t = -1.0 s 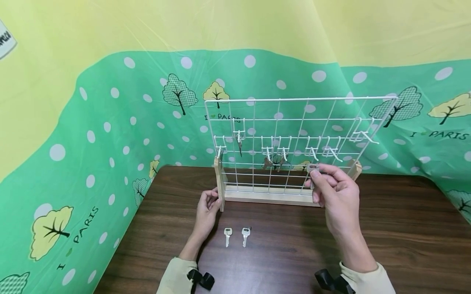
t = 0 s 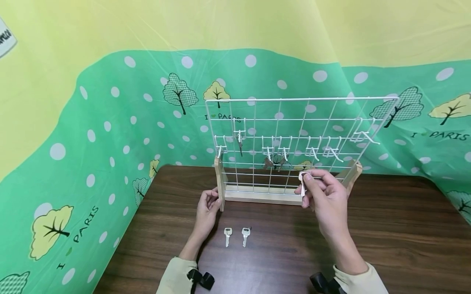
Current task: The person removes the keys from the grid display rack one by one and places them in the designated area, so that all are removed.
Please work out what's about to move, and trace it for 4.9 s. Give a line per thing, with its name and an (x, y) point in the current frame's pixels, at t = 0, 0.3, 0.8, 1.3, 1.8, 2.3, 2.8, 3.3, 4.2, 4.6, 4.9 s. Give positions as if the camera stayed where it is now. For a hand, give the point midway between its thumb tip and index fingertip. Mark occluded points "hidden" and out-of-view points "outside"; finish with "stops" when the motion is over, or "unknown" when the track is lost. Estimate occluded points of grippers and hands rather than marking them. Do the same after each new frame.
silver key: (302, 182) (298, 184) (287, 197) (277, 215) (271, 221) (262, 232) (261, 235) stops
right hand: (311, 176) (309, 178) (298, 190) (287, 208) (280, 215) (272, 227) (271, 231) (270, 232) (265, 238) stops

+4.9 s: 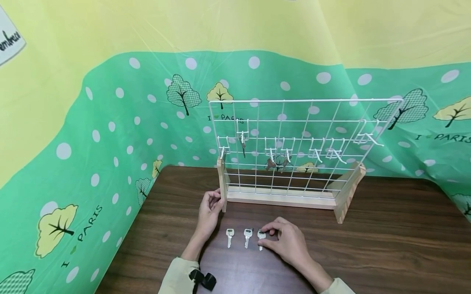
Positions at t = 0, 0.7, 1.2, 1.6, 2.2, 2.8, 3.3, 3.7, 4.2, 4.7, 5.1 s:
silver key: (286, 163) (286, 163) (286, 163) (286, 163) (286, 163) (286, 163) (286, 163) (286, 165) (285, 170) (284, 173) (287, 174)
right hand: (267, 240) (271, 231) (273, 226) (275, 221) (283, 204) (294, 182) (299, 169) (298, 165) stops

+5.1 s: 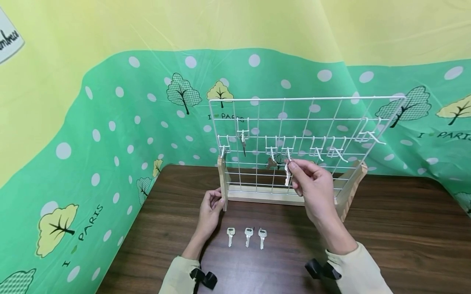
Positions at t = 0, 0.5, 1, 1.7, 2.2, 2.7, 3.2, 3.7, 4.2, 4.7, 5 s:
silver key: (288, 173) (289, 175) (291, 181) (291, 199) (288, 210) (283, 222) (278, 230) (275, 235) (275, 237) stops
right hand: (295, 163) (298, 164) (298, 170) (299, 189) (297, 203) (292, 215) (288, 223) (286, 228) (285, 232) stops

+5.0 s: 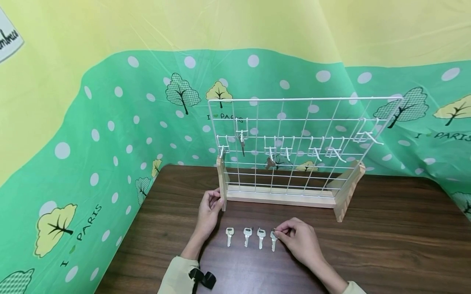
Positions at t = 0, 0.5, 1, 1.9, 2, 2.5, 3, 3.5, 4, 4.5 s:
right hand: (283, 235) (280, 237) (279, 238) (282, 233) (284, 231) (285, 226) (284, 222) (283, 211) (282, 194) (283, 180)

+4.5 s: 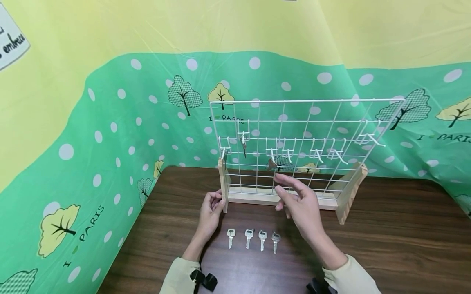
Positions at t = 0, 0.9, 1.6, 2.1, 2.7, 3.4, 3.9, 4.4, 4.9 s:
silver key: (272, 165) (272, 165) (272, 165) (270, 168) (271, 173) (277, 181) (283, 190) (289, 203) (293, 214)
right hand: (284, 182) (283, 164) (280, 165) (281, 166) (282, 167) (289, 173) (293, 182) (298, 194) (303, 206)

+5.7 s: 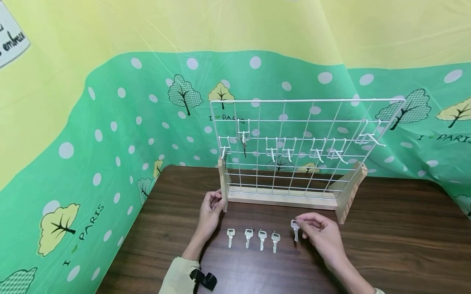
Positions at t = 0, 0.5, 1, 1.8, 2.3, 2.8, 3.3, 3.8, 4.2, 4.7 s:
silver key: (295, 229) (293, 235) (290, 238) (293, 244) stops
right hand: (305, 221) (302, 228) (301, 232) (303, 238) (302, 237) (297, 244) (296, 243) (297, 239) (298, 237) (302, 227)

